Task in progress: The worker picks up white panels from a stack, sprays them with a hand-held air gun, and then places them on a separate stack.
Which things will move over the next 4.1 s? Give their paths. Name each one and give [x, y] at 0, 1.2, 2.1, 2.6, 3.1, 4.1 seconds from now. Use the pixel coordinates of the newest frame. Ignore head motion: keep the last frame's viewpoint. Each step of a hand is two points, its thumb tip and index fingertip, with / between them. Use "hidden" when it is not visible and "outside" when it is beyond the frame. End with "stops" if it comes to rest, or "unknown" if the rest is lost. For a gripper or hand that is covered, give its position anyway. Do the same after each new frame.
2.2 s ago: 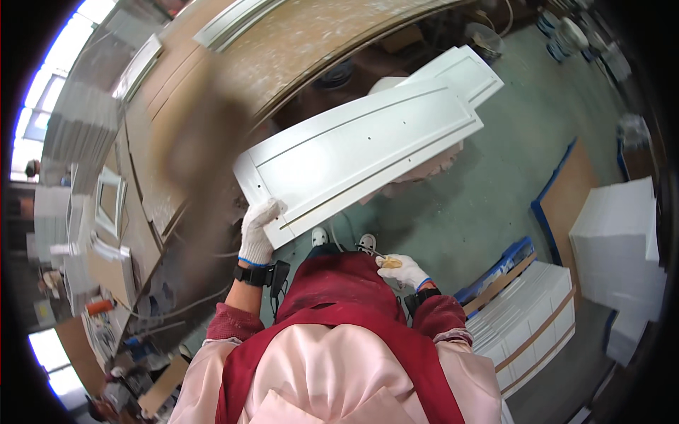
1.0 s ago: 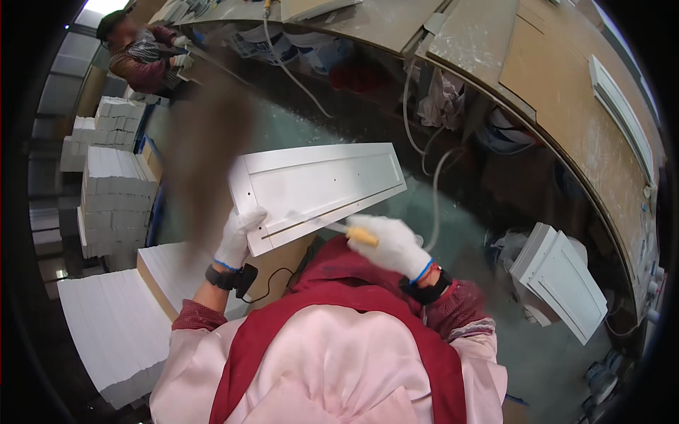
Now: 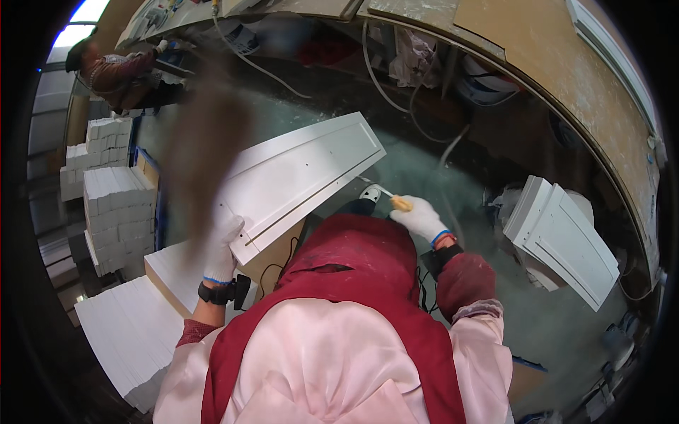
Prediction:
air gun with yellow handle: [398, 201] [410, 237] [405, 213] [412, 229] [437, 243] [442, 263]
white cabinet panel: [306, 178] [346, 251] [383, 239] [389, 237] [416, 231] hidden
left hand: [240, 219]/[243, 211] [279, 267]/[289, 257] [297, 259]/[306, 258] [301, 250]/[316, 250] [319, 224]/[323, 201] [553, 0]/[553, 1]
right hand: [393, 216]/[395, 210] [413, 245]/[416, 239] [408, 220]/[408, 216] [416, 238]/[417, 234] [426, 250]/[430, 245] [441, 252]/[435, 251]

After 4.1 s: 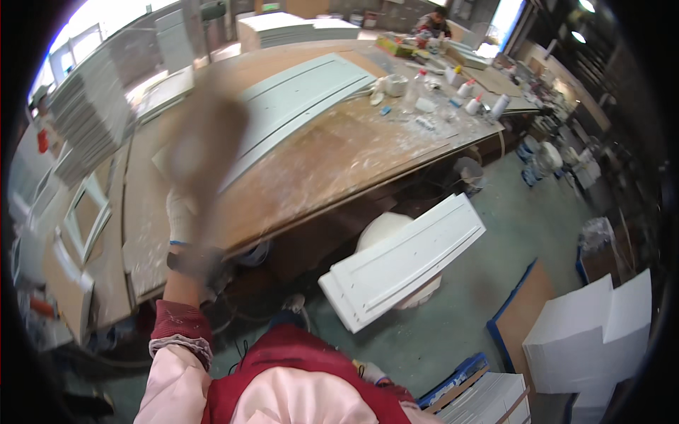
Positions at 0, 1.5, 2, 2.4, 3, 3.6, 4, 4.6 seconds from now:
air gun with yellow handle: [359, 368] [330, 377] [339, 373] [357, 369] [366, 381] [369, 376] [367, 376] [322, 412]
white cabinet panel: [274, 110] [295, 89] [297, 88] [263, 130] stops
white cabinet panel: [414, 262] [414, 262] [414, 262] [414, 262] [407, 259] [399, 284] [356, 354] outside
left hand: [184, 176]/[188, 172] [237, 112]/[228, 123] [241, 111]/[232, 121] [326, 290]/[321, 294] [340, 286]/[307, 287] [327, 323]/[324, 315] [273, 387]/[266, 369] outside
right hand: [347, 365]/[346, 367] [320, 382]/[323, 379] [334, 381]/[336, 377] [352, 379]/[350, 369] [363, 391]/[357, 382] [364, 387]/[359, 377] [362, 392]/[357, 381] outside/[308, 414]

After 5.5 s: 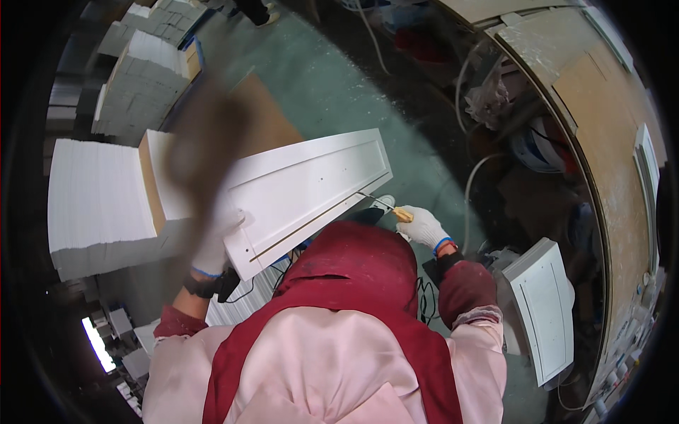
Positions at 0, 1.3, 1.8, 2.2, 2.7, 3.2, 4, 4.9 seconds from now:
air gun with yellow handle: [400, 213] [423, 207] [417, 225] [434, 226] hidden hidden [435, 281] hidden
white cabinet panel: [310, 191] [325, 191] [353, 240] [357, 239] [332, 178] [377, 131] [636, 204] [648, 194]
left hand: [233, 213]/[238, 201] [296, 224]/[292, 214] [310, 252]/[320, 246] [321, 252]/[327, 245] [319, 191]/[316, 179] [302, 117]/[319, 103] [610, 98]/[613, 109] [644, 128]/[642, 130]
right hand: [408, 215]/[407, 204] [413, 225]/[409, 209] [420, 245]/[414, 233] [432, 242]/[432, 237] [438, 259]/[441, 255] [440, 256]/[442, 255] [428, 270]/[426, 273] [426, 264]/[420, 264]

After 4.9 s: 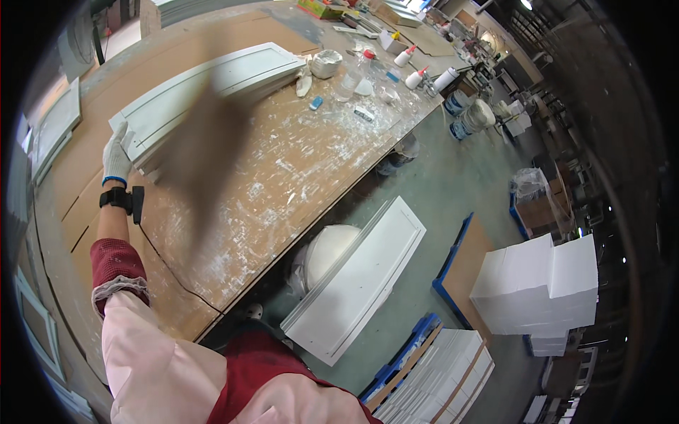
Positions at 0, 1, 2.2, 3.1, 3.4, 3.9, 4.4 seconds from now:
air gun with yellow handle: hidden [348, 377] outside outside outside [299, 411] [303, 393]
white cabinet panel: [359, 281] [356, 278] outside outside outside outside outside
left hand: [119, 128]/[124, 126] [289, 327]/[284, 327] unknown
right hand: [326, 384]/[326, 384] [345, 388]/[341, 382] outside outside outside [311, 413]/[306, 410] [311, 400]/[304, 391]

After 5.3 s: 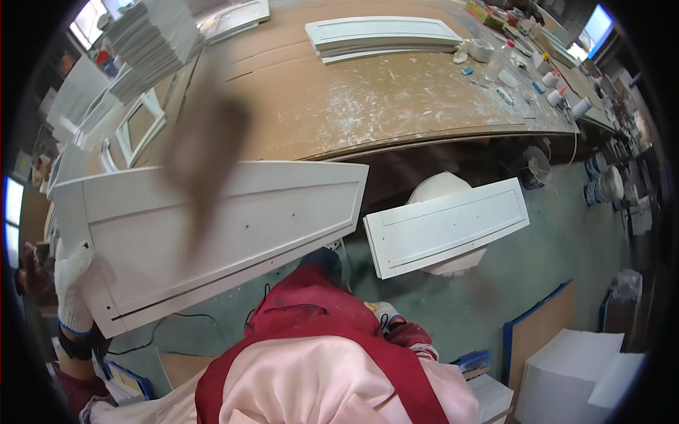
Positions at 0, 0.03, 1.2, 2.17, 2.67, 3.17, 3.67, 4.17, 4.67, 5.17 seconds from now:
air gun with yellow handle: [370, 306] [372, 305] [351, 319] [376, 334] [372, 343] [367, 349] [373, 345] [371, 354] [268, 372] [268, 326]
white cabinet panel: [223, 233] [231, 216] [372, 20] [372, 31] stops
white cabinet panel: [451, 227] [451, 227] [451, 227] [451, 224] [448, 226] [446, 225] [443, 232] [301, 310] [182, 356] [198, 371]
left hand: [86, 251]/[88, 230] [84, 236]/[87, 215] [310, 28]/[314, 30] [382, 240]/[369, 244] [381, 244]/[373, 246] [371, 241]/[368, 239] [369, 237]/[372, 231] [204, 321]/[212, 314] [169, 397]/[173, 391] [189, 409]/[188, 400]
right hand: [362, 311]/[364, 308] [362, 310]/[364, 307] [340, 315]/[344, 329] [367, 340]/[367, 334] [366, 352]/[365, 343] [358, 358]/[359, 347] [363, 352]/[363, 342] [358, 360]/[357, 343] [271, 374]/[260, 361] [277, 337]/[273, 330]

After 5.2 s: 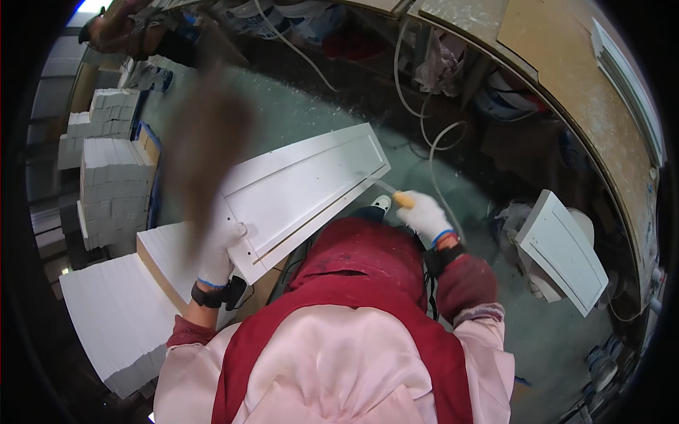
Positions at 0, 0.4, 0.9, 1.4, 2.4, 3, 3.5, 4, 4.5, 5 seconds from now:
air gun with yellow handle: [400, 197] [411, 238] [415, 239] [420, 232] [453, 245] [457, 262] [455, 253] [451, 243] [442, 241] [452, 253]
white cabinet panel: [306, 191] [326, 227] [345, 250] [366, 240] [595, 266] hidden [629, 86] hidden [628, 85] hidden
left hand: [236, 227]/[238, 212] [277, 263]/[286, 250] [296, 269]/[310, 263] [312, 262]/[317, 249] [334, 159]/[361, 151] unknown
right hand: [401, 214]/[398, 203] [417, 245]/[410, 232] [424, 247]/[418, 240] [428, 245]/[425, 239] [444, 254]/[445, 247] [452, 255]/[452, 254] [423, 240]/[419, 244] [447, 233]/[444, 238] [438, 238]/[434, 243] [445, 258]/[448, 251]

